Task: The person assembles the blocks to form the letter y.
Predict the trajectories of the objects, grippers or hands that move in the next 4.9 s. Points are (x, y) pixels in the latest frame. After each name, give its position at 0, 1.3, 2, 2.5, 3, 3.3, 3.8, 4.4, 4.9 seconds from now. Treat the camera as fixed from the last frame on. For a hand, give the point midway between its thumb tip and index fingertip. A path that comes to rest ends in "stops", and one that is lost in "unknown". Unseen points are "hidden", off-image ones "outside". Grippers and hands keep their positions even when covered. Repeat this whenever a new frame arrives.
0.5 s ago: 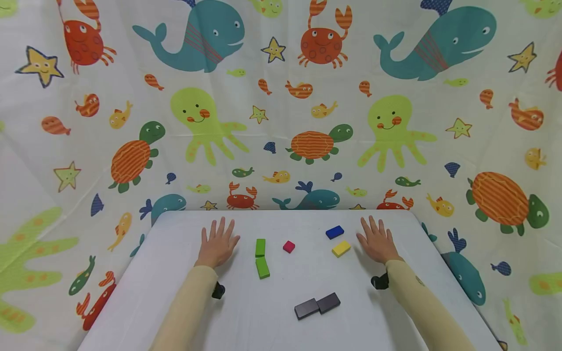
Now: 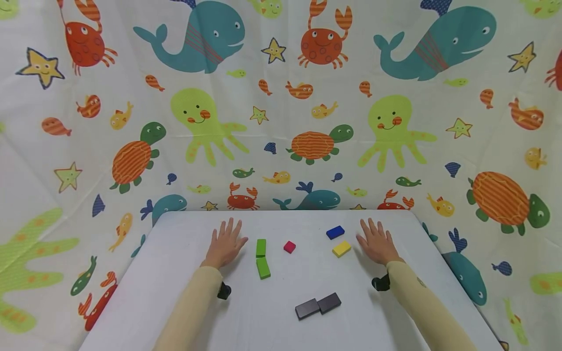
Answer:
small red block: (289, 247) (290, 247) (300, 249) (316, 257) (322, 258) stops
left hand: (239, 232) (288, 249) (298, 250) (314, 259) (320, 261) stops
right hand: (356, 231) (337, 248) (336, 251) (336, 251) (336, 251) (336, 251) (336, 251) (333, 248) (329, 249)

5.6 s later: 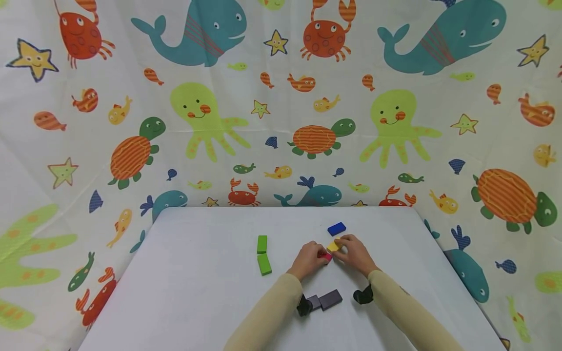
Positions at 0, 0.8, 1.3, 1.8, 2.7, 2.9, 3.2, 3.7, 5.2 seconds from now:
right hand: (329, 249) (330, 250) (330, 249) (329, 250) (329, 247) (328, 248) (329, 247) (338, 234) (334, 232)

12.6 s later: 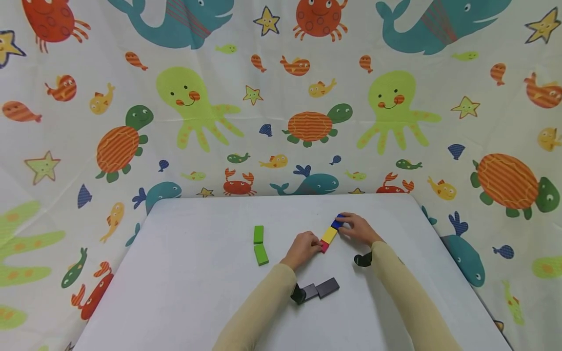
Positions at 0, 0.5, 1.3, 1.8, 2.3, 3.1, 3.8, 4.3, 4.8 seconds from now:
right hand: (333, 225) (332, 224) (331, 221) (331, 222) (331, 223) (327, 235) stops

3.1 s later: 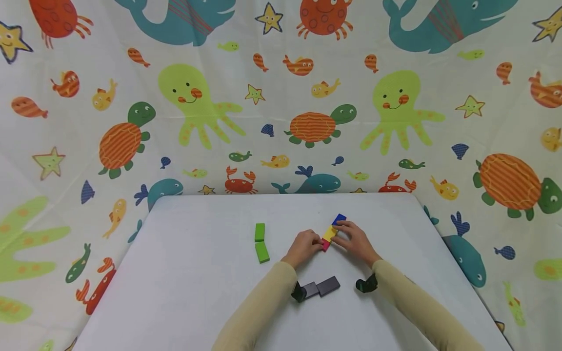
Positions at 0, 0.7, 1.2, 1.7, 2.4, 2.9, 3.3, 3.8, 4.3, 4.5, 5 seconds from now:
green block: (260, 232) (260, 232) (260, 232) (260, 232) (260, 232) (260, 232) (261, 232) (262, 229) (272, 224) (279, 222) (293, 219)
left hand: (319, 247) (319, 247) (319, 247) (317, 245) (264, 226) (254, 237) (256, 237) (260, 233) (270, 228) (277, 226) (292, 222)

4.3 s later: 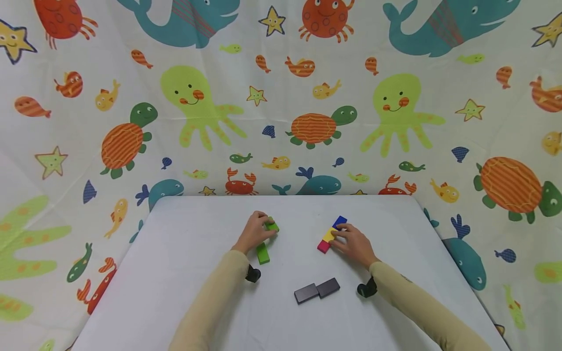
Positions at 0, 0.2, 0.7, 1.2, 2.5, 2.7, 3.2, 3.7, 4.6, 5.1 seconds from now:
green block: (272, 225) (279, 224) (294, 220) (299, 221) (311, 234) stops
left hand: (270, 229) (278, 227) (293, 223) (298, 223) (310, 238) (312, 239) (312, 239) (312, 240) (312, 239) (310, 235)

